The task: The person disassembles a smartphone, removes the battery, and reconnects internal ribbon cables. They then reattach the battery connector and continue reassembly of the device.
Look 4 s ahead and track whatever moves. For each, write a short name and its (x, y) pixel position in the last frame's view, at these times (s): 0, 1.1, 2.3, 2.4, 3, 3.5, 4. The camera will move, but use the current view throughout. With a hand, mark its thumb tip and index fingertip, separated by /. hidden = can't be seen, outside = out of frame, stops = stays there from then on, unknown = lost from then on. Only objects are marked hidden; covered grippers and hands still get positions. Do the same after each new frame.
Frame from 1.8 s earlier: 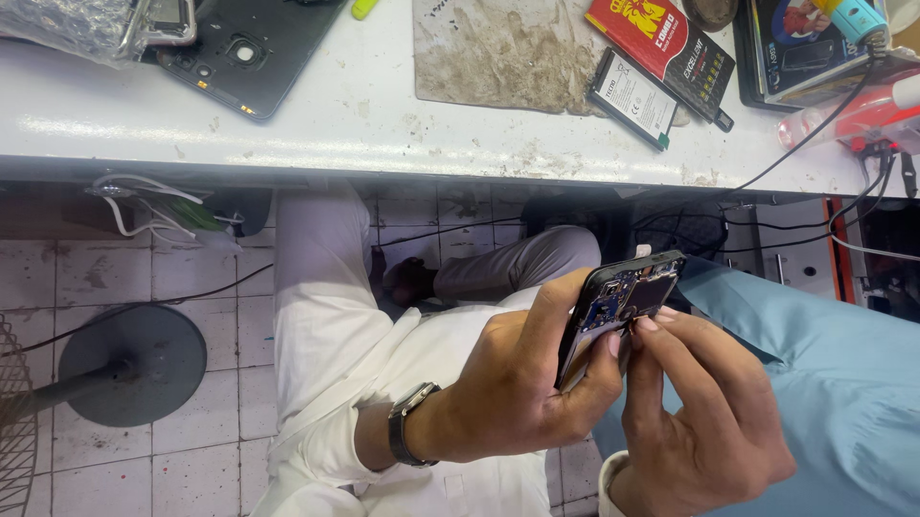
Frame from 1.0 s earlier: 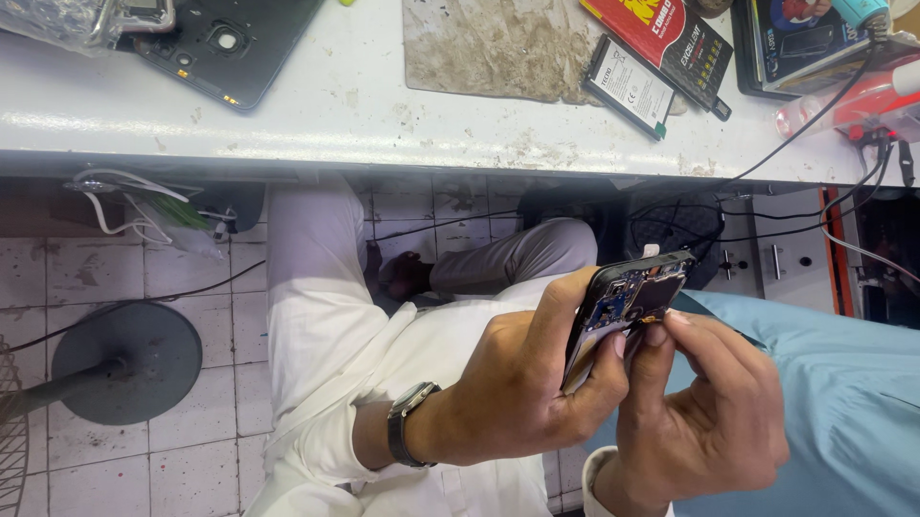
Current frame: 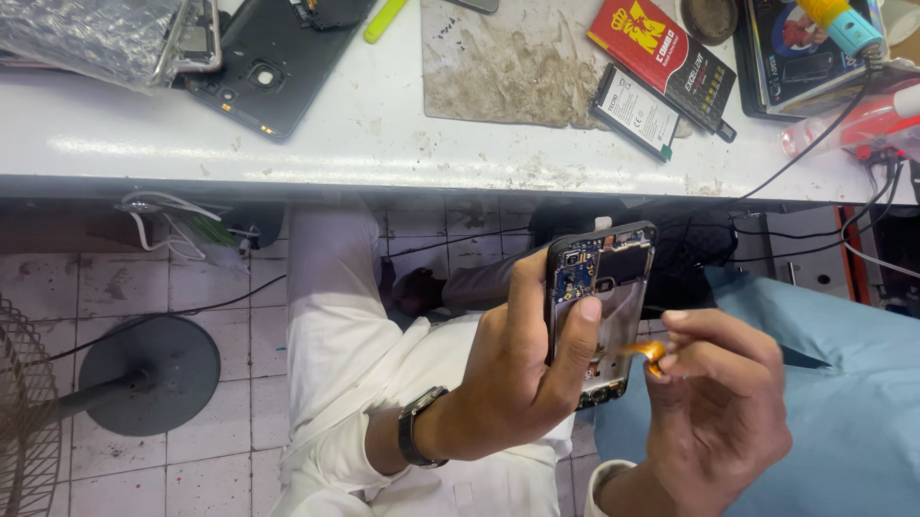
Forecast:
opened black smartphone: (601, 316) (625, 308) (642, 338) (644, 341) (643, 337) (651, 335) (576, 337)
left hand: (591, 307)/(575, 251) (612, 329)/(605, 285) (617, 354)/(613, 317) (611, 359)/(617, 320) (610, 355)/(602, 319) (618, 350)/(617, 313) (609, 331)/(605, 280)
right hand: (654, 349)/(683, 345) (650, 312)/(661, 289) (651, 338)/(671, 306) (649, 340)/(667, 311) (665, 348)/(653, 327) (652, 348)/(650, 332) (596, 345)/(598, 289)

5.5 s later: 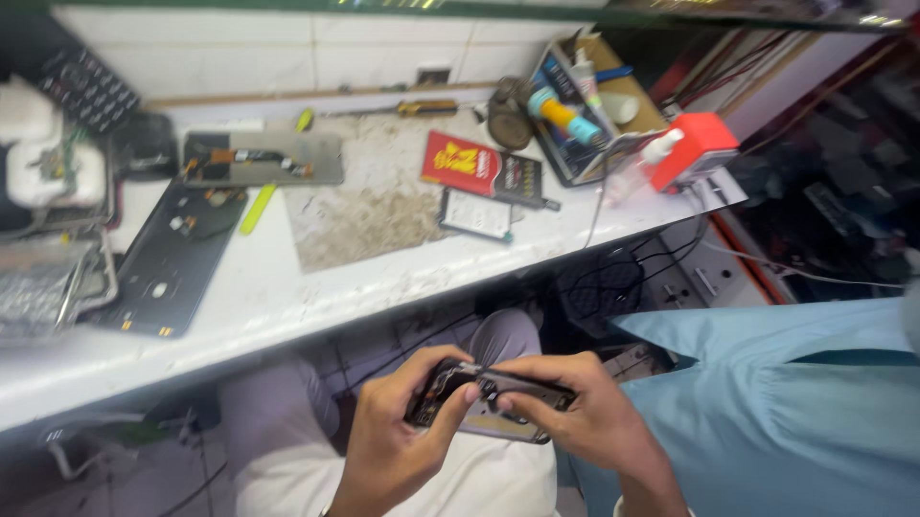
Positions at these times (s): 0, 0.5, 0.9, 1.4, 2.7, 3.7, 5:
opened black smartphone: (492, 398) (500, 398) (505, 389) (510, 389) (522, 404) (517, 404) (527, 397)
left hand: (473, 391)/(463, 367) (479, 377)/(467, 347) (487, 377)/(475, 354) (492, 378)/(480, 351) (503, 391)/(494, 362) stops
right hand: (500, 406)/(489, 369) (521, 438)/(503, 364) (518, 394)/(512, 355) (521, 381)/(517, 367) (530, 412)/(528, 379) (529, 396)/(524, 385) (536, 400)/(538, 378)

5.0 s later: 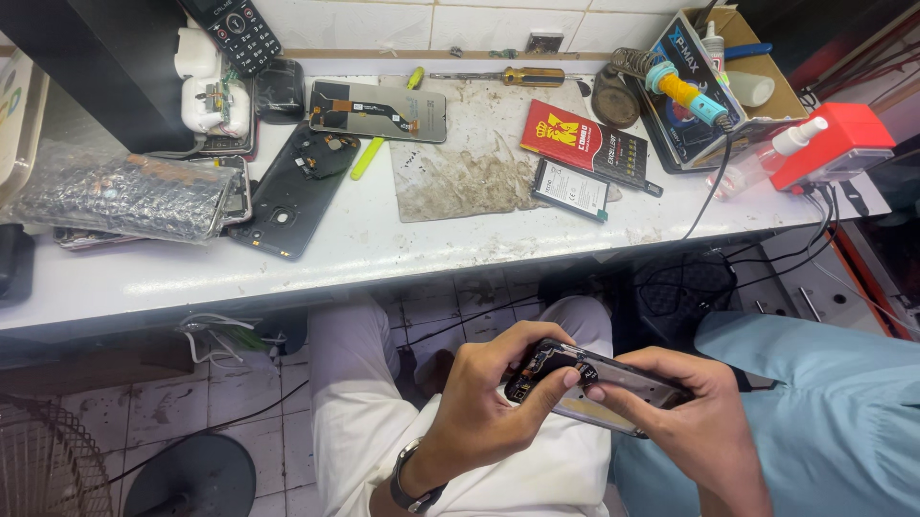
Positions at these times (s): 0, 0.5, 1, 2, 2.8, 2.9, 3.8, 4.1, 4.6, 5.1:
opened black smartphone: (592, 389) (596, 389) (593, 392) (598, 396) (613, 354) (604, 333) (585, 311) (587, 312) (584, 319) (581, 325)
left hand: (575, 376)/(568, 347) (579, 376)/(571, 346) (579, 379)/(573, 348) (585, 385)/(577, 352) (556, 345)/(538, 319) (552, 342)/(530, 320) (550, 341)/(527, 327) (553, 341)/(528, 325) (555, 343)/(533, 326) (559, 344)/(536, 324)
right hand: (598, 395)/(602, 374) (597, 388)/(603, 370) (597, 385)/(605, 373) (600, 386)/(613, 383) (649, 374)/(684, 352) (639, 368)/(654, 339) (574, 335)/(579, 314) (574, 339)/(578, 313) (567, 340)/(580, 311) (564, 338)/(587, 329)

